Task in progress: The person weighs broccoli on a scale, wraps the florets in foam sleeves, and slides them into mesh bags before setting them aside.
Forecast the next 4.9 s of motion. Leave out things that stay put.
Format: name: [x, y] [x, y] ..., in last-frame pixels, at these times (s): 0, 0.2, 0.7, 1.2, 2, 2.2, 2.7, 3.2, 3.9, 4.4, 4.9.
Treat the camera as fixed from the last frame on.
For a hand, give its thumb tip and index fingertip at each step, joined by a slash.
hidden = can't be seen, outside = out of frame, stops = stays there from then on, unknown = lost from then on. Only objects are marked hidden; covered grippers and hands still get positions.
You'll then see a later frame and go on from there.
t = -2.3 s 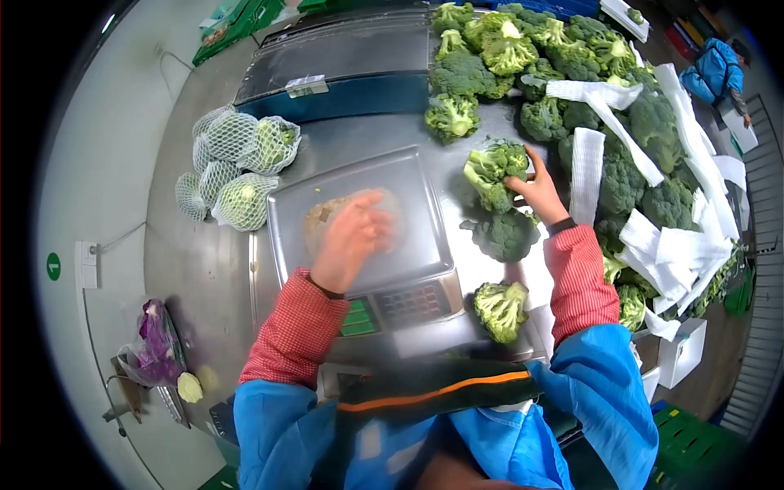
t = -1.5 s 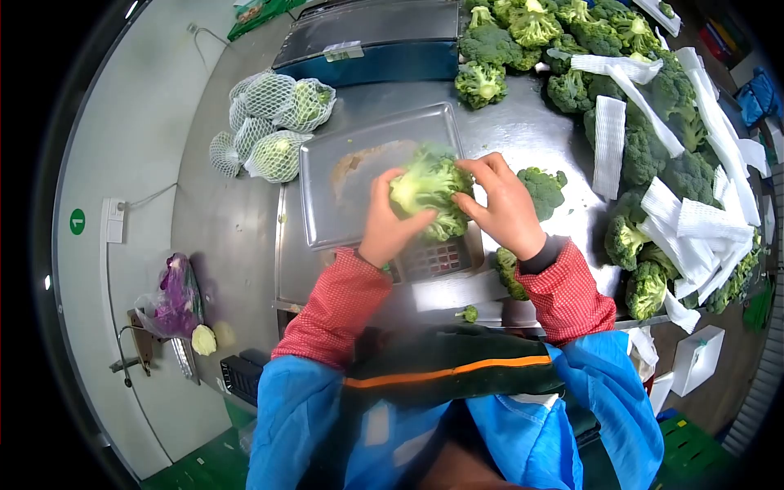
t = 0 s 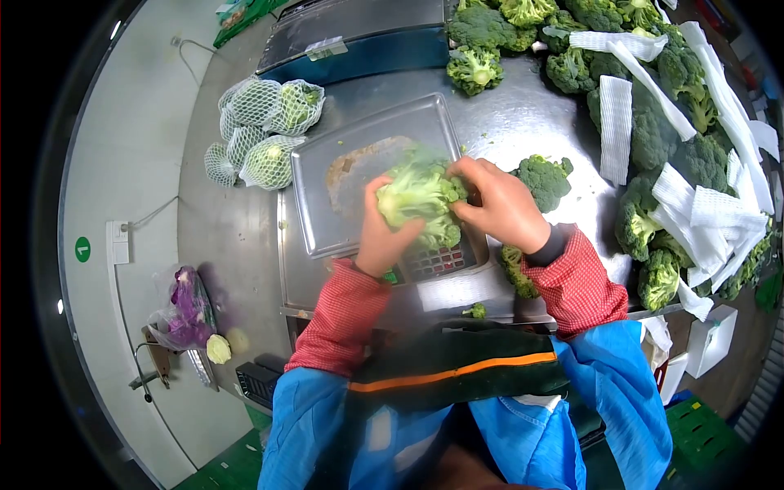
large broccoli head: [421, 196] [423, 195] [421, 190] [400, 197] [417, 196] [419, 196] [422, 193] stops
small broccoli floret: hidden hidden hidden hidden hidden hidden hidden hidden [591, 209] [606, 247] [611, 279]
white foam net sleeve: hidden hidden hidden [573, 275] hidden hidden hidden hidden [571, 328] stops
left hand: [420, 220]/[392, 178] [421, 215]/[395, 177] [416, 203]/[389, 173] [389, 217]/[372, 179] [411, 212]/[386, 176] [413, 211]/[388, 176] [421, 207]/[393, 175] [422, 203]/[396, 173] [302, 207]/[299, 190] [387, 276]/[389, 267] [473, 289]/[477, 274]
right hand: [460, 203]/[458, 173] [462, 200]/[463, 177] [456, 198]/[466, 186] [552, 226]/[559, 208] [453, 193]/[467, 193] [455, 194]/[470, 191] [459, 182]/[463, 175] [459, 178]/[476, 161] [603, 213]/[614, 212] [616, 253]/[628, 250] [623, 281]/[632, 275]

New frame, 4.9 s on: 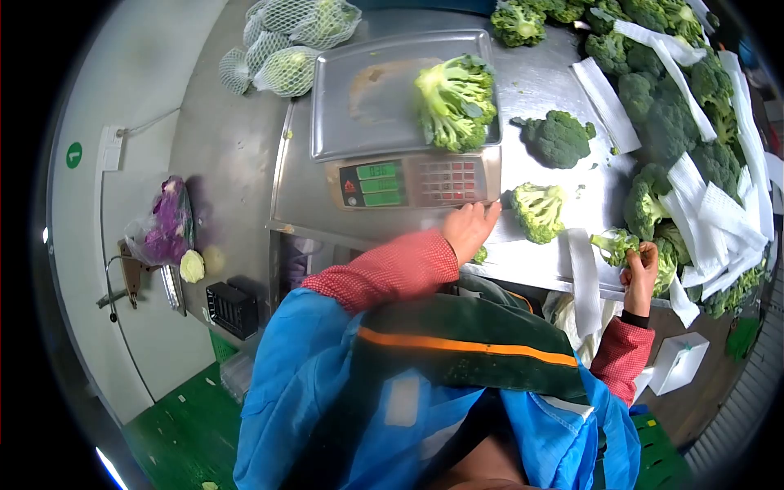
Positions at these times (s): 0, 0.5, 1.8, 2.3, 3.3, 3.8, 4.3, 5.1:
large broccoli head: [456, 103] [456, 103] [456, 103] [456, 103] [493, 283] [478, 213] [294, 60] [267, 33]
white foam net sleeve: [505, 229] [468, 228] [467, 208] [469, 99] [488, 271] [478, 213] [293, 59] [268, 33]
left hand: [479, 226]/[485, 211] [467, 227]/[466, 218] [438, 218]/[461, 210] [430, 63]/[440, 74] [437, 216]/[464, 211] [405, 196]/[413, 153] [258, 63]/[283, 46] [281, 51]/[245, 42]
right hand: [629, 250]/[638, 248] [583, 230]/[596, 205] [519, 187]/[496, 159] [531, 79]/[505, 98] [523, 230]/[498, 234] [512, 212]/[481, 204] [524, 132]/[502, 150] [665, 124]/[690, 104]

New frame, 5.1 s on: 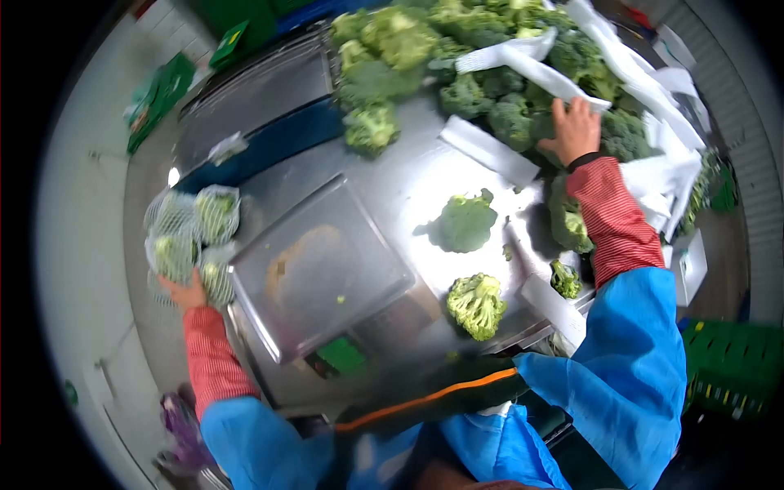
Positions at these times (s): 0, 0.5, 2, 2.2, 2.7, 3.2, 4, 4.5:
leafy broccoli head: [566, 132] [542, 154] [338, 268] [338, 268] [338, 268] [338, 268] [338, 268] [402, 370]
white foam net sleeve: [554, 81] [554, 81] [470, 263] [466, 301] [423, 378] [395, 401] [351, 246] [412, 355]
left hand: [194, 267]/[159, 270] [219, 322]/[189, 320] [443, 296]/[434, 275] [451, 292]/[453, 281] [404, 331]/[416, 323] [387, 353]/[399, 344] [297, 245]/[302, 248] [352, 351]/[371, 338]
right hand: [550, 140]/[564, 104] [551, 158]/[551, 137] [471, 308]/[460, 293] [468, 264]/[469, 235] [423, 328]/[424, 320] [399, 366]/[395, 365] [391, 225]/[378, 235] [456, 285]/[427, 299]

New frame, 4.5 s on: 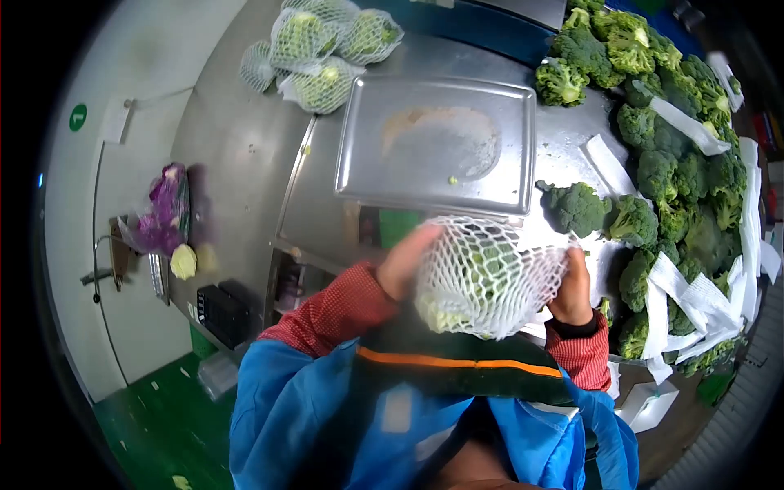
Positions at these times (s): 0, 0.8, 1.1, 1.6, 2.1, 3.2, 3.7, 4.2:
leafy broccoli head: [472, 282] [517, 305] [481, 238] [396, 41] [438, 52] [426, 49] stops
white foam net sleeve: [488, 276] [518, 301] [485, 236] [396, 40] [437, 52] [426, 49] stops
long-stemmed broccoli head: [631, 220] [631, 220] [631, 220] [631, 220] [634, 220] [483, 156] stops
white foam net sleeve: [580, 334] [580, 334] [580, 334] [580, 334] [580, 334] [572, 307] [542, 309] [471, 319]
left hand: [439, 231]/[466, 233] [461, 273]/[473, 266] [460, 265]/[448, 204] [394, 28]/[383, 17] [465, 47]/[456, 20] [518, 330]/[530, 316] [572, 272]/[574, 261] [519, 267]/[538, 272]
right hand: [570, 246]/[541, 239] [539, 285]/[514, 275] [530, 237]/[499, 227] [541, 197]/[541, 185] [632, 230]/[656, 208] [571, 319]/[579, 314] [599, 264]/[619, 238] [554, 279]/[548, 277]

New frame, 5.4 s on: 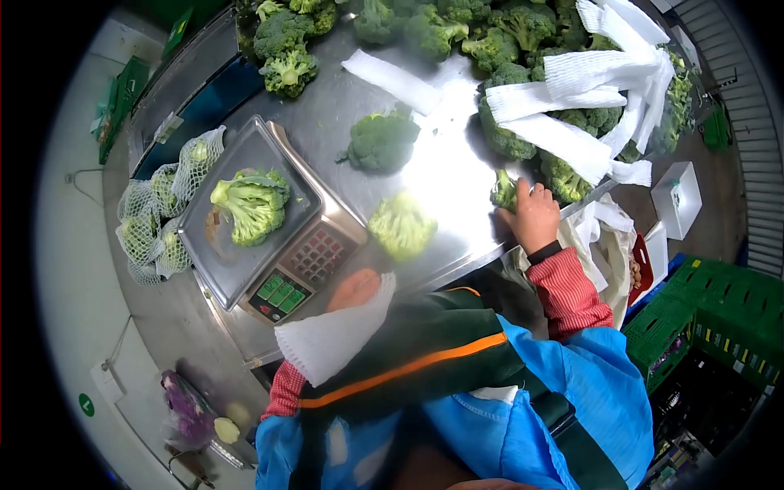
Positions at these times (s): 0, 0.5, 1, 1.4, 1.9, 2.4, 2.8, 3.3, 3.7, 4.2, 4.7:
white foam net sleeve: [333, 337] [362, 329] [391, 288] [419, 172] [443, 185] [376, 304] [419, 293] stops
dark green broccoli head: [381, 141] [381, 141] [381, 141] [381, 141] [413, 140] [420, 167] stops
pale cut broccoli piece: [402, 225] [402, 225] [402, 225] [402, 225] [402, 225] [399, 229] [413, 231] [417, 232] [414, 233] [416, 238] [423, 241]
pair of white foam net sleeves: [551, 119] [575, 113] [593, 140] [578, 141] stops
left hand: [376, 280]/[381, 288] [395, 269]/[400, 274] [402, 218]/[406, 224] [385, 148]/[354, 115] [410, 176]/[408, 148] [356, 262]/[358, 239] [404, 239]/[401, 202] [417, 243]/[411, 208] [414, 244]/[409, 209] [414, 247]/[409, 211] [433, 251]/[424, 214]
right hand: [508, 209]/[524, 184] [519, 103]/[532, 93] [538, 114]/[548, 114] [490, 133]/[501, 127] [472, 137]/[475, 133] [425, 228]/[436, 225] [417, 240]/[435, 239] [425, 242]/[439, 242] [423, 244]/[437, 236] [425, 244]/[435, 245] [440, 247]/[453, 252]

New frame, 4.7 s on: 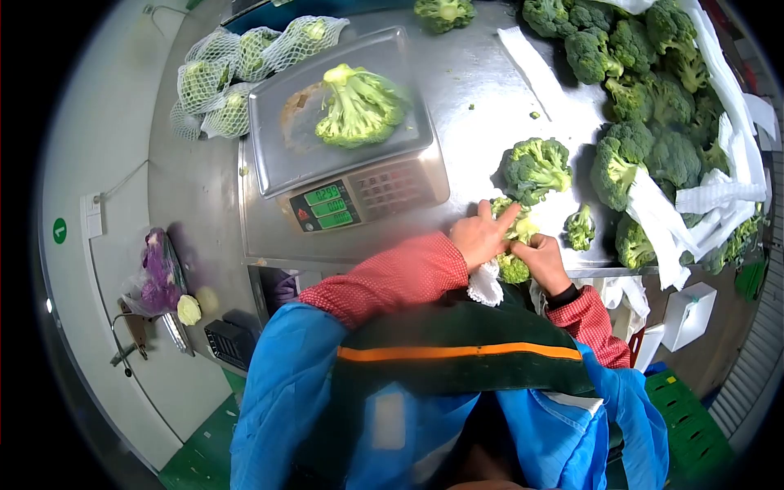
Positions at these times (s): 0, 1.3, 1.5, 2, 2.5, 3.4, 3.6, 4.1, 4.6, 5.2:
long-stemmed broccoli head: [360, 107] [360, 107] [360, 107] [353, 109] [349, 106] [349, 106] [349, 106] [357, 244] [361, 156] [362, 103]
white foam net sleeve: [485, 282] [396, 233] [405, 215] [375, 238] [329, 301] [334, 129] [380, 96] [352, 225] [362, 156] [365, 110]
pale cut broccoli piece: [514, 233] [399, 241] stops
left hand: [504, 244]/[515, 208] [362, 164]/[331, 139] [368, 156]/[340, 124] [329, 166]/[320, 148] [353, 194]/[355, 168] [283, 108]/[281, 102] [340, 58]/[343, 71] [306, 186]/[328, 180] [312, 188]/[326, 191] [334, 137]/[323, 112]
right hand: [514, 245]/[522, 255] [351, 100]/[357, 75] [360, 122]/[353, 94] [368, 123]/[366, 88] [384, 218]/[383, 204] [408, 108]/[401, 102] [435, 84]/[417, 104] [435, 152]/[404, 178] [385, 150]/[355, 148] [411, 131]/[428, 102]

